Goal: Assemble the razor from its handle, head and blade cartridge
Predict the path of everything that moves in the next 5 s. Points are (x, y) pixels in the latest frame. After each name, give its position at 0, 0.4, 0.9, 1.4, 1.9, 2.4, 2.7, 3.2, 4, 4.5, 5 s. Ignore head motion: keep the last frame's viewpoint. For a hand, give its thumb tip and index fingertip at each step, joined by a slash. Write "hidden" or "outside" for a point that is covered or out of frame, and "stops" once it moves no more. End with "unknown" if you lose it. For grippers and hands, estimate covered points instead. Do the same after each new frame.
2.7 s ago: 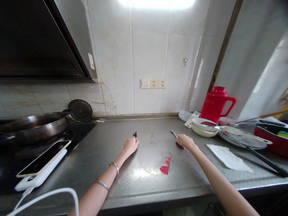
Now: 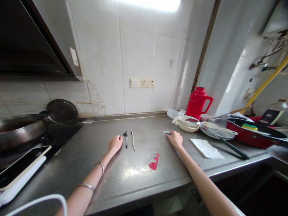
blade cartridge in clear packet: (167, 133) (146, 132) (138, 135) stops
left hand: (121, 137)/(121, 141) (120, 136)/(121, 141) (121, 137)/(122, 141) (121, 137)/(121, 141) (118, 137)/(118, 138) (115, 139)/(112, 137) (115, 139)/(112, 136) (115, 139)/(112, 136) (118, 135)/(119, 133) (127, 137)/(125, 140) (124, 132)/(122, 136)
right hand: (167, 134)/(169, 133) (146, 135)/(149, 132) (137, 139)/(140, 134) (139, 139)/(139, 131) (148, 133)/(147, 131) (151, 133)/(149, 133) stops

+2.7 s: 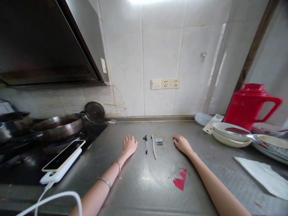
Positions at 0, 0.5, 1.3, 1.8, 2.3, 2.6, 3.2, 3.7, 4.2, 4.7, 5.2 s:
black and silver razor handle: (147, 145) (147, 145) (147, 145) (147, 145) (143, 142) (139, 139) (139, 140) (138, 142) (137, 143) (136, 141) (143, 141)
small black razor head: (144, 137) (144, 137) (144, 137) (143, 135) (142, 132) (138, 131) (143, 134) (142, 136) (141, 137) (141, 137) hidden
left hand: (135, 141)/(133, 138) (135, 141)/(133, 138) (139, 137)/(139, 135) (147, 141)/(145, 143) (145, 134)/(142, 139) (140, 132)/(141, 134) (142, 133)/(143, 138) (141, 135)/(141, 140) (142, 134)/(141, 139) (139, 133)/(139, 138) (146, 135)/(147, 138)

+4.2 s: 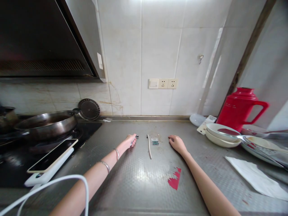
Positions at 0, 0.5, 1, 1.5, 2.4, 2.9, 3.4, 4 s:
black and silver razor handle: (132, 142) (132, 140) (139, 141) (142, 141) (141, 138) (141, 134) (142, 139) (145, 140)
white toothbrush: (149, 146) (149, 146) (149, 146) (149, 146) (150, 140) (161, 127) (156, 134) (159, 134)
left hand: (138, 134)/(136, 139) (135, 133)/(135, 137) (142, 135)/(143, 138) (146, 135)/(143, 138) (145, 135)/(142, 137) (141, 133)/(144, 136) (146, 138)/(144, 143) (148, 140)/(148, 145)
right hand: (171, 139)/(168, 138) (171, 139)/(168, 138) (170, 139)/(168, 138) (161, 136)/(161, 137) (153, 143)/(153, 149) (164, 129)/(162, 133) (158, 134)/(166, 140) (160, 133)/(167, 140)

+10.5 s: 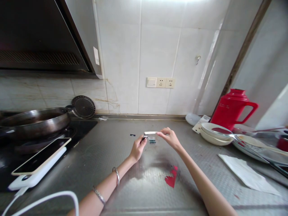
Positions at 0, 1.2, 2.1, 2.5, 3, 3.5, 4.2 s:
black and silver razor handle: (143, 139) (139, 137) (139, 133) stops
white toothbrush: (156, 133) (160, 125) (151, 144) (152, 143) (153, 143) (153, 140) (145, 146)
left hand: (146, 139)/(145, 144) (144, 136)/(143, 140) (140, 134)/(141, 136) (142, 135)/(143, 137) stops
right hand: (157, 133)/(160, 138) (161, 129)/(158, 132) (154, 151)/(152, 141) (154, 149)/(154, 140) (153, 149)/(154, 139) (151, 148)/(154, 139) (145, 153)/(147, 144)

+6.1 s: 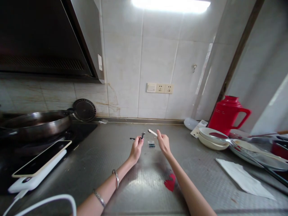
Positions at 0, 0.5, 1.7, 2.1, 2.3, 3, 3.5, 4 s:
black and silver razor handle: (141, 139) (142, 139) (146, 145) (143, 145) (143, 139) (142, 139) (142, 138) (144, 141)
left hand: (143, 139)/(143, 140) (144, 139)/(144, 141) (146, 141)/(149, 144) (146, 139)/(148, 143) (146, 138)/(146, 141) stops

